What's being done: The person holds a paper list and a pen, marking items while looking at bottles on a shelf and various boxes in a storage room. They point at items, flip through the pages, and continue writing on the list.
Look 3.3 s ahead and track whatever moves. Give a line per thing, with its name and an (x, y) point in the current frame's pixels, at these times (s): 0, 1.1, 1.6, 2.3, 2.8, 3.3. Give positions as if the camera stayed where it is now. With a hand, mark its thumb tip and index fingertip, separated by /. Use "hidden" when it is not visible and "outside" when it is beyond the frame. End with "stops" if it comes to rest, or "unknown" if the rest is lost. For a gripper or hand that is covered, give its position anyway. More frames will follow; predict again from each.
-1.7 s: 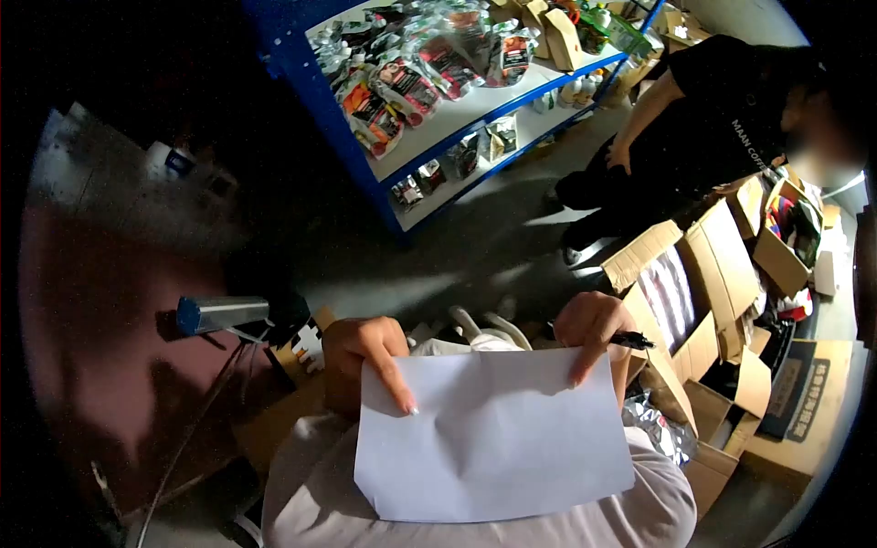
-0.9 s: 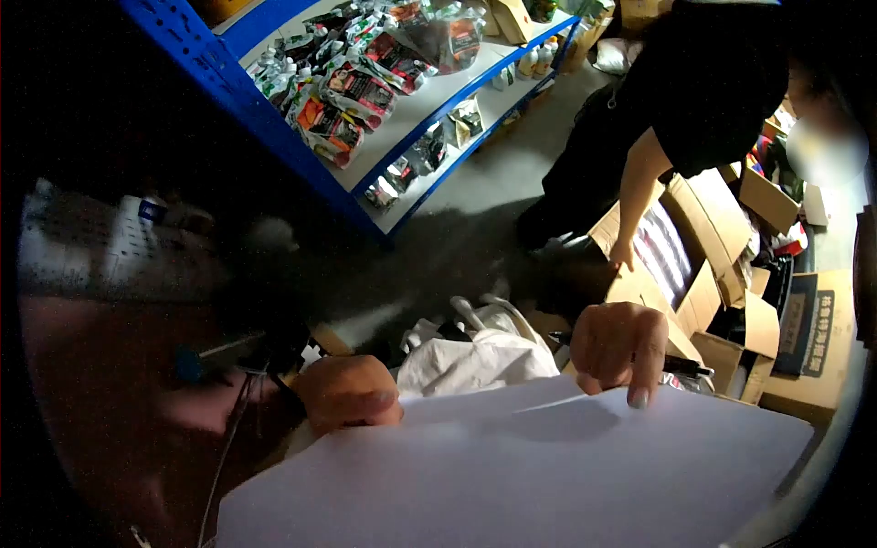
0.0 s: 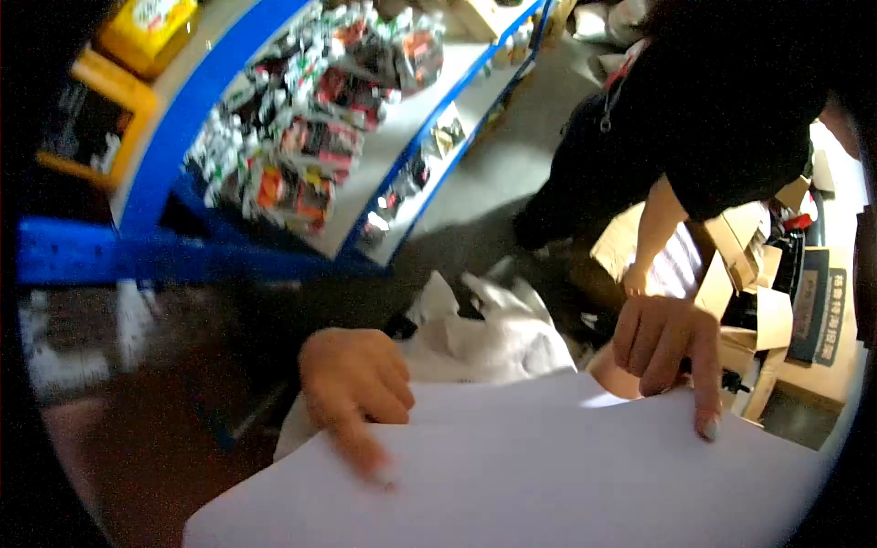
white paper list: (514, 479) (456, 392) (444, 405) (394, 351) (451, 388) (239, 402)
black pen: (729, 381) (427, 469) (385, 462) (360, 430) (389, 496) (304, 512)
left hand: (366, 463)/(380, 483) (435, 307)/(439, 305) (417, 346)/(442, 326) (385, 304)/(402, 296) (380, 339)/(392, 342) (241, 378)/(269, 409)
right hand: (694, 416)/(694, 437) (432, 459)/(418, 453) (380, 455)/(378, 451) (359, 417)/(383, 410) (393, 471)/(411, 469) (290, 499)/(306, 487)

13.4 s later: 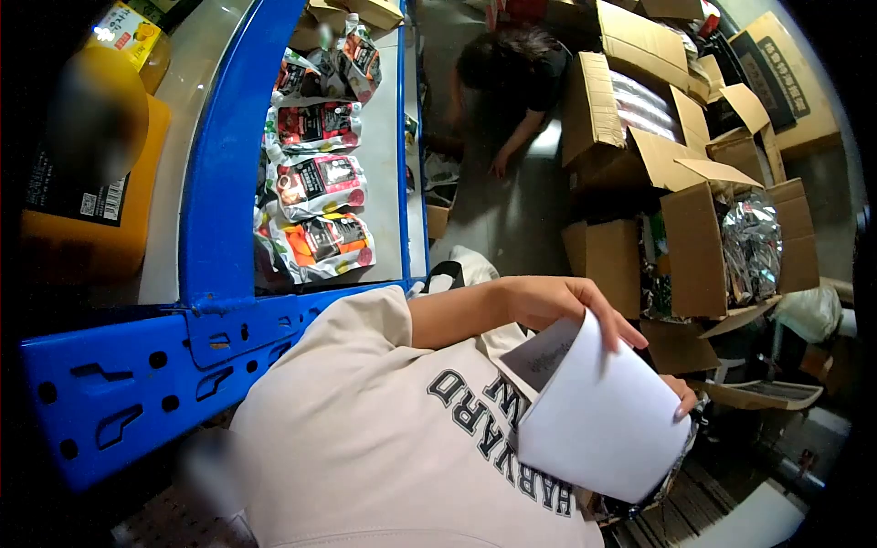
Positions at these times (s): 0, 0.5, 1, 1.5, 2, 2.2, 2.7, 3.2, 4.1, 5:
white paper list: (600, 408) (645, 337) (615, 391) (605, 406) (646, 338) (629, 314) (627, 321) (630, 313) (629, 316) (631, 325)
left hand: (589, 337)/(620, 346) (595, 319)/(631, 313) (587, 324)/(634, 324) (585, 325)/(607, 334) (613, 299)/(631, 312) (611, 286)/(607, 290) (612, 287)/(600, 292) (616, 275)/(593, 294) (614, 277)/(594, 301) (616, 285)/(595, 306)
right hand: (670, 427)/(667, 417) (666, 425)/(661, 411) (686, 424)/(682, 405) (695, 421)/(692, 396) (683, 369)/(672, 347) (677, 361)/(662, 342) (683, 356)/(665, 339) (684, 351)/(666, 336) (682, 355)/(667, 338) (681, 362)/(671, 340)

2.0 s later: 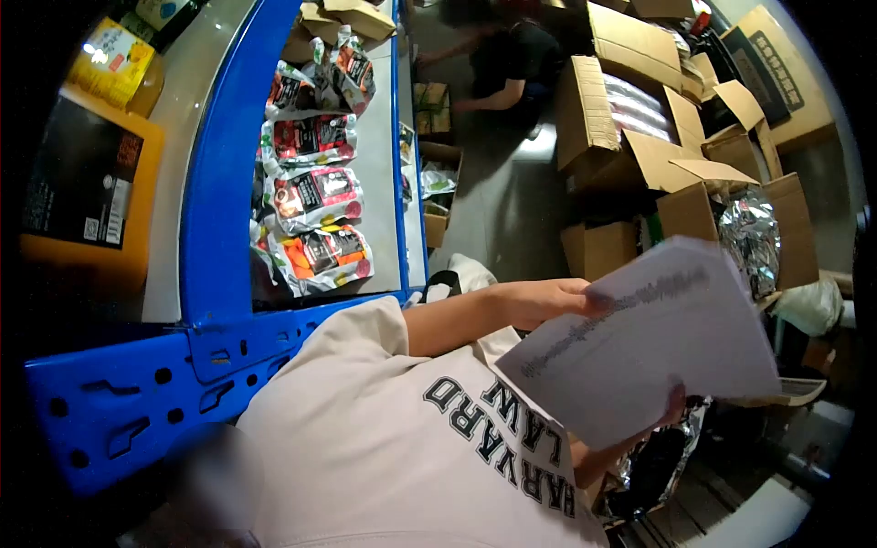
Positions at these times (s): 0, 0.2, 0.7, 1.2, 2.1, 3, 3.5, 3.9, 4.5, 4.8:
white paper list: (641, 342) (625, 319) (622, 326) (625, 318) (624, 321) (626, 330) (623, 332) (633, 287) stops
left hand: (606, 305)/(624, 317) (605, 292)/(602, 296) (606, 293)/(595, 298) (609, 282)/(587, 300) (608, 283)/(589, 307) (610, 292)/(590, 312) (609, 292)/(594, 308) (592, 257)/(584, 288) stops
right hand: (681, 372)/(669, 349) (674, 364)/(659, 345) (679, 359)/(662, 342) (680, 354)/(663, 339) (678, 358)/(664, 341) (677, 365)/(667, 344) (683, 367)/(675, 341) (665, 369)/(663, 358) (667, 359)/(658, 351) (664, 360)/(657, 352)

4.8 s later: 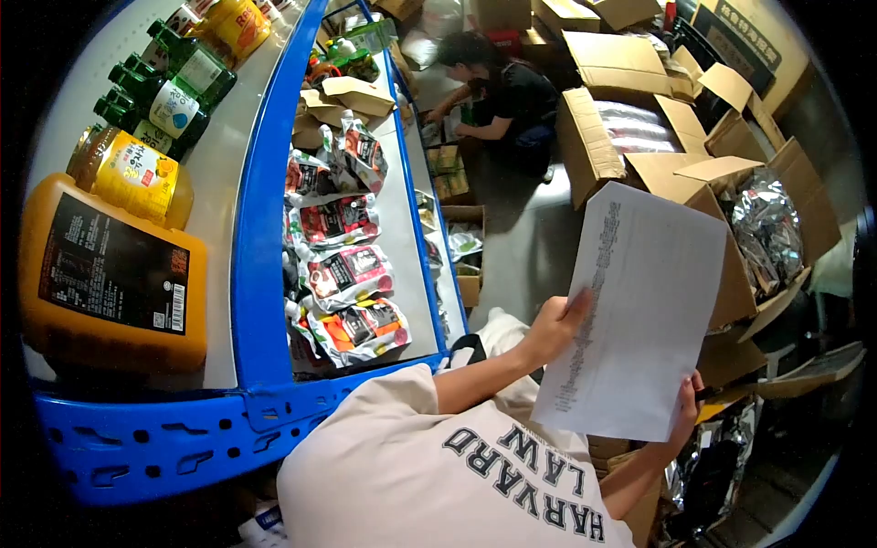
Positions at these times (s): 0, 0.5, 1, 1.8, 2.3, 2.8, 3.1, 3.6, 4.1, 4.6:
white paper list: (634, 315) (630, 306) (631, 304) (631, 305) (630, 307) (632, 308) (632, 309) (634, 311) (638, 297) (650, 293)
black pen: (704, 393) (709, 379) (714, 372) (717, 367) (713, 371) (712, 374) (713, 374) (713, 386) (710, 383) (713, 419)
left hand: (588, 293)/(589, 326) (583, 287)/(591, 314) (583, 286)/(591, 315) (585, 287)/(588, 319) (588, 293)/(591, 322) (589, 296)/(591, 326) (592, 296)/(590, 319) (604, 314)/(600, 310) (587, 284)/(583, 304) (590, 289)/(590, 311)
right hand: (687, 378)/(680, 372) (692, 368)/(689, 354) (697, 357)/(692, 354) (698, 354)/(692, 351) (694, 358)/(686, 355) (696, 362)/(689, 359) (694, 362)/(687, 356) (694, 368)/(687, 367) (696, 367)/(695, 375) (748, 425)/(709, 426)

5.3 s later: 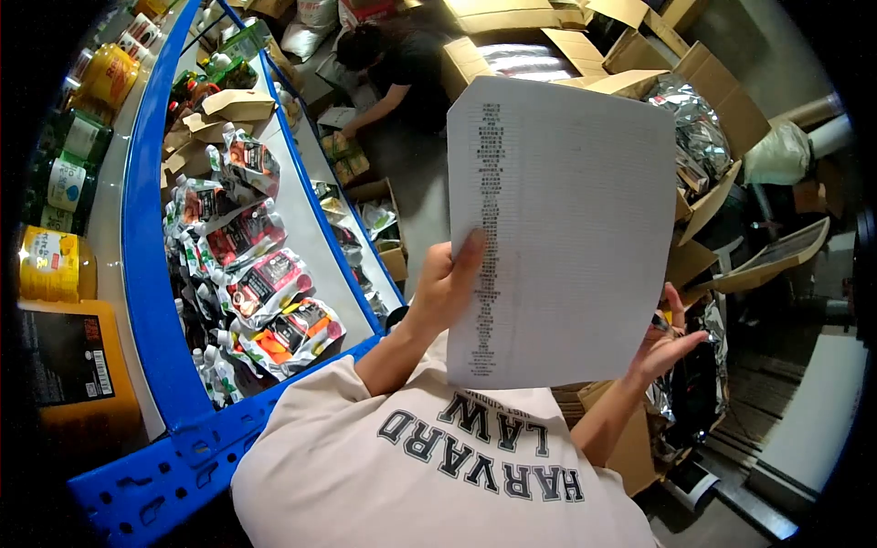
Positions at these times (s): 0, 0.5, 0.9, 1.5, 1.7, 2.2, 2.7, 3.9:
white paper list: (558, 230) (566, 241) (565, 243) (563, 241) (565, 242) (548, 239) (545, 230) (547, 207)
black pen: (663, 325) (668, 349) (662, 361) (657, 360) (656, 358) (650, 344) (650, 339) (653, 332)
left hand: (474, 242)/(495, 266) (470, 245)/(504, 270) (476, 246)/(506, 269) (476, 241)/(503, 268) (475, 242)/(503, 260) (458, 230)/(498, 232) (444, 233)/(493, 229) (435, 232)/(487, 234)
right hand: (699, 322)/(678, 287) (663, 314)/(663, 303) (647, 323)/(639, 319) (633, 321)/(634, 328) (633, 320)/(631, 327) (625, 306)/(628, 321) (627, 307)/(626, 312) (631, 302)/(629, 304)

